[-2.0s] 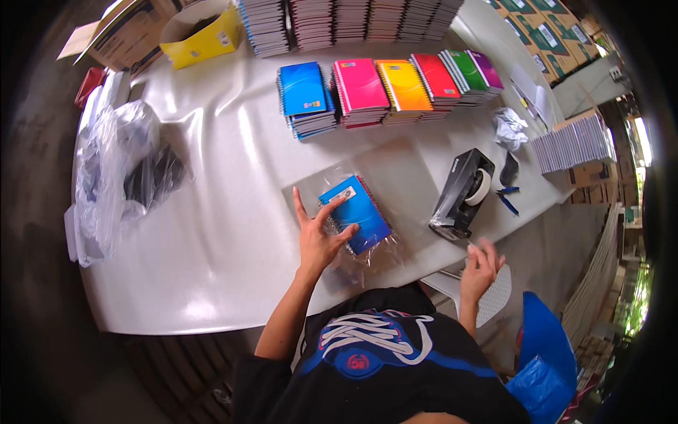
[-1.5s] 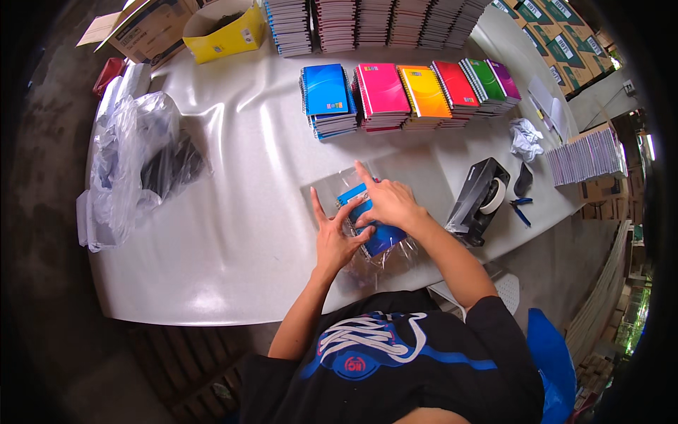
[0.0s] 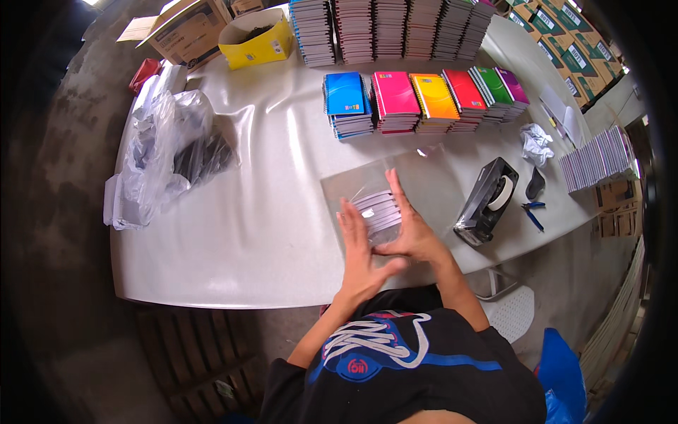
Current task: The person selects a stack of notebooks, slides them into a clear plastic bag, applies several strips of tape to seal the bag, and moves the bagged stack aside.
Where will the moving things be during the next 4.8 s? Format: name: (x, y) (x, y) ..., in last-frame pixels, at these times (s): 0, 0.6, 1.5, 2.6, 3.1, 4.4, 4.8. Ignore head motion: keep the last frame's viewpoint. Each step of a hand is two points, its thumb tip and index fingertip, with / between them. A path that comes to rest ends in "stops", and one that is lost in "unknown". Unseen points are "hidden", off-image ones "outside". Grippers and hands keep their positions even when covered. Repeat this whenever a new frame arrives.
stack of spiral notebooks in clear plastic wrap: (376, 217) (378, 218) (369, 211) (370, 202) (373, 208) (369, 202) (363, 198)
left hand: (394, 256)/(338, 205) (332, 228)/(333, 192) (364, 252)/(371, 213) (360, 255)/(372, 204) (348, 255)/(371, 212) (370, 222)/(373, 211) (368, 205)/(344, 177)
right hand: (376, 253)/(397, 174) (382, 259)/(398, 179) (391, 246)/(388, 198) (393, 234)/(378, 215) (491, 229)/(487, 229) (394, 228)/(382, 203) (373, 199)/(374, 181)

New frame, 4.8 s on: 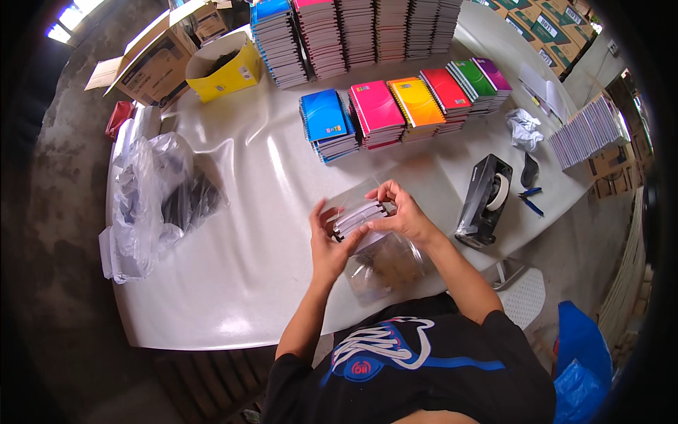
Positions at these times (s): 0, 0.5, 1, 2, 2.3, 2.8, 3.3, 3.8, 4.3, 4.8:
stack of spiral notebooks in clear plastic wrap: (359, 223) (365, 233) (368, 235) (369, 233) (371, 231) (367, 233) (372, 230) (375, 230) (374, 245) (376, 251)
left hand: (365, 229)/(336, 204) (358, 222)/(356, 217) (355, 222)/(353, 212) (364, 250)/(369, 240) (364, 248)/(369, 238) (362, 248)/(367, 238) (370, 250)/(367, 234) (386, 244)/(370, 210) (376, 268)/(343, 224) (373, 291)/(350, 255)
right hand: (370, 223)/(367, 203) (367, 221)/(366, 212) (367, 219)/(368, 209) (496, 231)/(495, 231) (499, 220)/(487, 221) (487, 259)/(488, 258) (375, 239)/(374, 262) (362, 273)/(366, 273) (389, 269)/(379, 214) (408, 259)/(406, 245)

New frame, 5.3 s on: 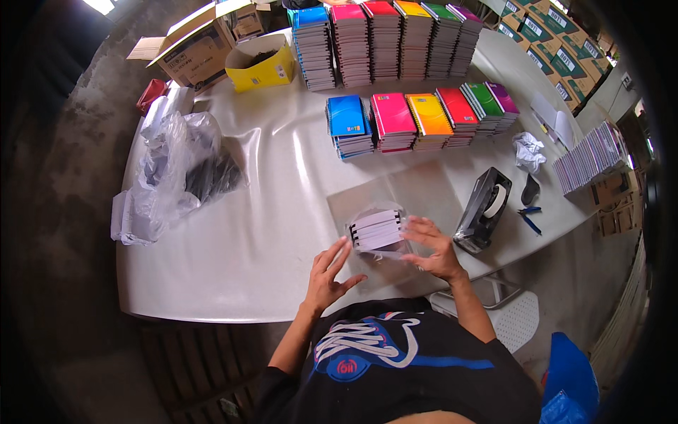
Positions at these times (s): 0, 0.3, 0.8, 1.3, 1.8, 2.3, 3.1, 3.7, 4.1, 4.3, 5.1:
stack of spiral notebooks in clear plastic wrap: (376, 232) (371, 227) (373, 224) (369, 219) (369, 222) (375, 218) (377, 218) (377, 220) stops
left hand: (364, 281)/(353, 243) (357, 269)/(366, 232) (350, 262)/(375, 226) (350, 261)/(376, 225) (345, 268)/(350, 232) (356, 263)/(381, 219) (355, 262)/(388, 224) (349, 267)/(389, 226) (356, 264)/(379, 231) (376, 244)/(379, 225) (374, 223)/(336, 186)
right hand: (402, 262)/(398, 235) (396, 260)/(375, 237) (369, 208)/(360, 200) (367, 202)/(359, 197) (412, 223)/(391, 210) (413, 214)/(396, 202) (492, 237)/(485, 237) (386, 209)/(373, 158) (389, 229)/(378, 214) (384, 226)/(379, 203) (386, 204)/(372, 193)

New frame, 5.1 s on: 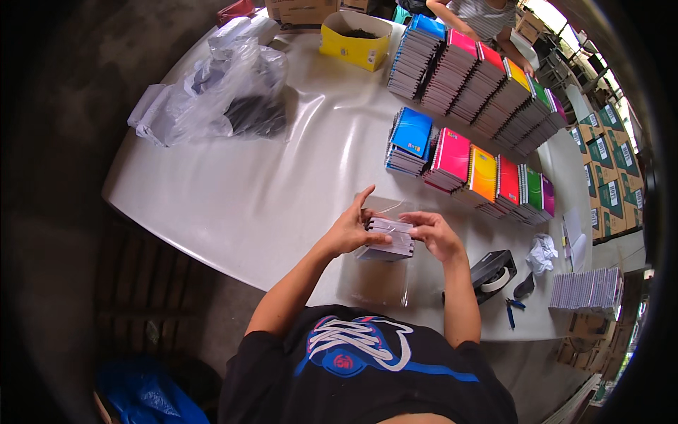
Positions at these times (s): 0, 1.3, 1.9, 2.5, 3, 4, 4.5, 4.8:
stack of spiral notebooks in clear plastic wrap: (389, 237) (389, 243) (393, 241) (395, 243) (393, 239) (415, 277) (511, 344) (536, 327)
left hand: (391, 243)/(373, 188) (384, 242)/(393, 198) (375, 250)/(394, 242) (379, 254)/(398, 246) (377, 252)/(390, 230) (384, 310)/(413, 332) (513, 416)/(551, 412) (552, 412)/(568, 409)
right hand: (410, 231)/(401, 214) (397, 233)/(397, 229) (476, 295)/(465, 297) (454, 321)/(455, 315) (421, 264)/(405, 269) (432, 321)/(437, 294) (515, 366)/(528, 346) (540, 340)/(546, 328)

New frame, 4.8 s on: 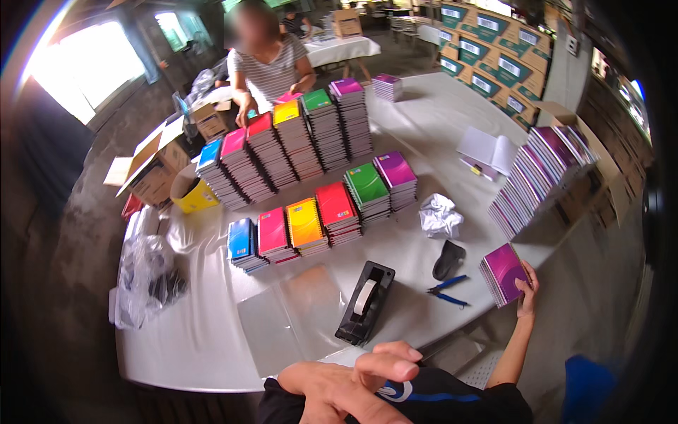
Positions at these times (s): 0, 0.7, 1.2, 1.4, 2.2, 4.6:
stack of spiral notebooks in clear plastic wrap: (504, 275) (494, 254) stops
left hand: outside outside outside outside outside (259, 333)/(255, 317)
right hand: (517, 282)/(520, 262) (493, 245)/(501, 229) (438, 269)/(441, 255) (428, 271)/(431, 257) (397, 261)/(398, 247) (261, 259)/(244, 243)

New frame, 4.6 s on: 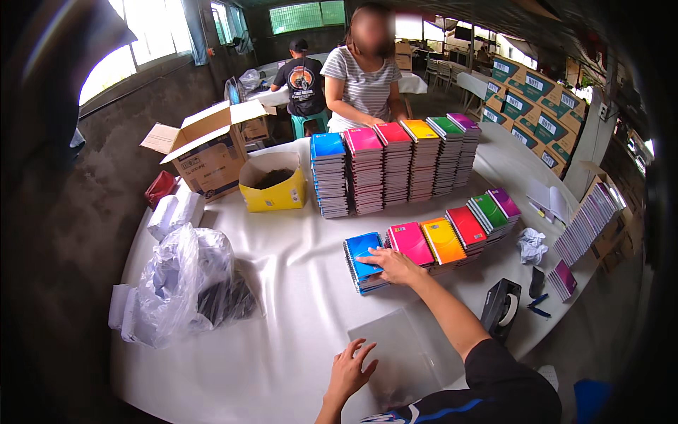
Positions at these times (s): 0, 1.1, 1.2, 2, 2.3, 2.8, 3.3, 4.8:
blue spiral notebooks: (366, 255) (368, 256) (368, 257) (366, 317) (368, 319) (357, 263) (367, 258) (388, 293)
pink spiral notebooks: (410, 244) (410, 244) (410, 244) (410, 244) (406, 242) (402, 242) (405, 242) (411, 289)
left hand: (377, 363)/(375, 344) (390, 313)/(375, 292) (387, 311)/(373, 292) (364, 329)/(365, 314) (363, 328)/(366, 316) (358, 265)/(345, 251) (361, 260)/(342, 252) (403, 293)/(392, 279)
right hand: (375, 276)/(358, 256) (379, 277)/(370, 259) (379, 277)/(370, 259) (414, 281)/(405, 248) (417, 262)/(405, 246) (413, 260)/(402, 246) (410, 259)/(404, 249) (423, 310)/(414, 299)

